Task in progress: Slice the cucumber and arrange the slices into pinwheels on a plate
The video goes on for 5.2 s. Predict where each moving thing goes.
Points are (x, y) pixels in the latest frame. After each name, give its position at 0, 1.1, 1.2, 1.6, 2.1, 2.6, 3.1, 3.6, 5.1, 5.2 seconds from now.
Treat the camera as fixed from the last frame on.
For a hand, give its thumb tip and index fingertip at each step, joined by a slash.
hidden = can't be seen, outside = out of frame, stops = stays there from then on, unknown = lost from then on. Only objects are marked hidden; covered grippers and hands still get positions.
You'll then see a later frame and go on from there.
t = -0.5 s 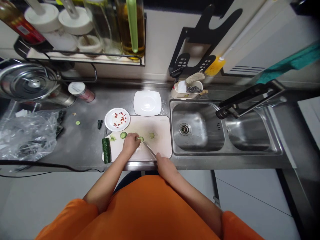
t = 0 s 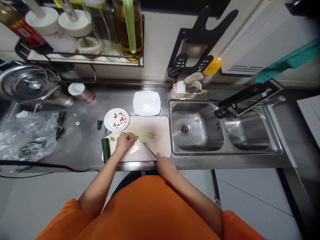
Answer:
black-handled kitchen knife: (153, 153) (158, 152) (158, 151) (155, 150) (152, 151) (167, 138) (161, 131) (156, 127) stops
white square plate: (146, 103) (146, 103) (146, 103) (146, 103) (146, 103) (146, 103) (146, 103) (146, 103) (144, 132) (144, 132)
thin cucumber slice: (150, 135) (152, 135) (152, 135) (135, 136) (113, 137) hidden hidden hidden hidden hidden
thin cucumber slice: (135, 138) (113, 139) (113, 139) hidden hidden hidden hidden hidden hidden hidden
left hand: (135, 137)/(133, 139) (150, 135)/(152, 135) (150, 136)/(152, 136) (121, 135)/(122, 135) (109, 135)/(111, 134) (123, 135)/(124, 133) (128, 131)/(129, 128) (135, 113)/(133, 111) (131, 143)/(131, 141) (131, 143)/(131, 141)
right hand: (162, 163)/(158, 159) (163, 163)/(158, 159) (163, 163)/(158, 159) (163, 162)/(158, 158) (164, 162)/(158, 158) (169, 158)/(168, 143) (165, 150)/(164, 140) (163, 129)/(162, 128) (161, 139)/(161, 139) (161, 139)/(161, 139)

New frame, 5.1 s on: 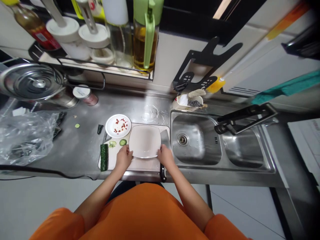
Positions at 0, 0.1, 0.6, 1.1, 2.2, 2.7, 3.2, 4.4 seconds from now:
thin cucumber slice: hidden hidden hidden hidden hidden hidden (119, 141) (145, 140)
left hand: (131, 151)/(130, 149) (131, 151)/(130, 149) (124, 146)/(123, 144) (122, 143)/(121, 142) (121, 142)/(120, 143) (120, 142)/(120, 142) (117, 141)/(116, 141) (144, 139)/(143, 138)
right hand: (161, 150)/(160, 149) (161, 150)/(160, 149) (161, 149)/(161, 149) (161, 151)/(160, 151) (157, 151)/(155, 149) (145, 146)/(142, 144) (143, 147)/(140, 146) (149, 143)/(147, 144)

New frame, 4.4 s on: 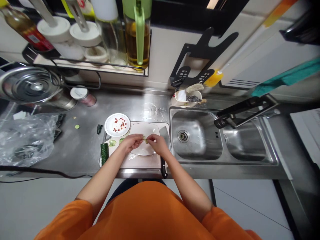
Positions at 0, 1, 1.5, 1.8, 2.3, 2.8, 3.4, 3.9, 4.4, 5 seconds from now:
thin cucumber slice: (145, 138) (145, 130) stops
left hand: (143, 136)/(143, 135) (142, 125)/(144, 125) (142, 128)/(144, 125) (142, 133)/(146, 128) (141, 134)/(145, 128) (142, 134)/(147, 128) (127, 132)/(131, 125) (121, 143)/(119, 141) (124, 141)/(121, 142) (141, 137)/(143, 140)
right hand: (148, 140)/(147, 141) (149, 131)/(148, 131) (150, 133)/(149, 133) (148, 138)/(146, 133) (148, 138)/(145, 132) (147, 138)/(145, 133) (150, 138)/(147, 133) (151, 144)/(148, 140) (150, 145)/(146, 143) (146, 139)/(145, 140)

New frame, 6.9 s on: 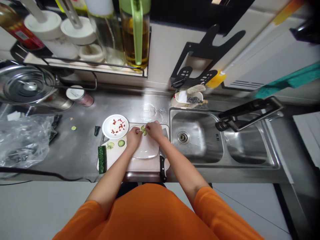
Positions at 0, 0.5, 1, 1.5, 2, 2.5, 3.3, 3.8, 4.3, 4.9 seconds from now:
thin cucumber slice: hidden hidden hidden hidden hidden (131, 145) (149, 147) (153, 142) (153, 141) (155, 141)
left hand: (141, 131)/(140, 130) (140, 132)/(139, 130) (140, 131)/(140, 130) (117, 142)/(116, 140) (119, 143)/(119, 142) (131, 145)/(128, 145) (148, 146)/(148, 143) (151, 142)/(150, 143) (150, 141)/(150, 140) (151, 148)/(153, 144)
right hand: (148, 128)/(147, 129) (147, 128)/(147, 128) (148, 128)/(148, 130) (152, 144)/(150, 146) (148, 150)/(147, 153) (143, 147)/(142, 144) (152, 147)/(151, 148) (158, 139)/(157, 139) (157, 138)/(157, 138) (158, 149)/(156, 140)

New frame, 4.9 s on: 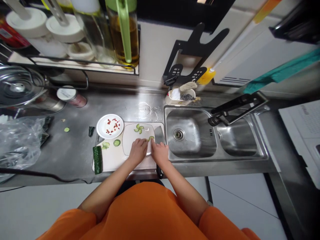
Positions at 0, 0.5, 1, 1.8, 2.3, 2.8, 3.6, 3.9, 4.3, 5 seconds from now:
thin cucumber slice: hidden hidden hidden hidden (140, 148) (148, 150) (151, 139) stops
left hand: (147, 145)/(149, 141) (147, 146)/(149, 142) (117, 143)/(116, 140) (116, 143)/(114, 142) (141, 148)/(139, 147) (147, 146)/(146, 145) (146, 138)/(148, 137) stops
right hand: (154, 146)/(152, 138) (155, 147)/(153, 139) (152, 147)/(151, 142) (148, 152)/(146, 150) (143, 147)/(142, 147) (151, 149)/(149, 150) (154, 142)/(153, 141) stops

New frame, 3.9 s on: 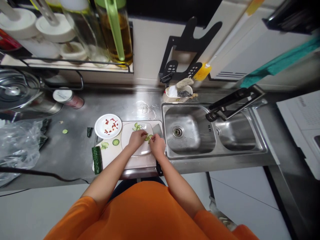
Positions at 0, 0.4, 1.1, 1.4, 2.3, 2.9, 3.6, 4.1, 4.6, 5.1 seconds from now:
thin cucumber slice: hidden hidden hidden hidden hidden hidden hidden hidden (122, 144) (136, 147)
left hand: (146, 135)/(147, 135) (146, 135)/(147, 135) (146, 135)/(146, 135) (145, 135)/(146, 135) (114, 143)/(113, 141) (116, 142)/(113, 141) (116, 142)/(113, 143) (116, 143)/(113, 142) (123, 145)/(120, 144) (135, 143)/(135, 146)
right hand: (153, 140)/(152, 139) (153, 140)/(152, 139) (153, 139)/(151, 139) (152, 139)/(151, 139) (153, 148)/(152, 148) (149, 150)/(148, 150) (150, 150)/(148, 150) (147, 150)/(145, 151) (142, 149)/(140, 148) (141, 146)/(139, 148)

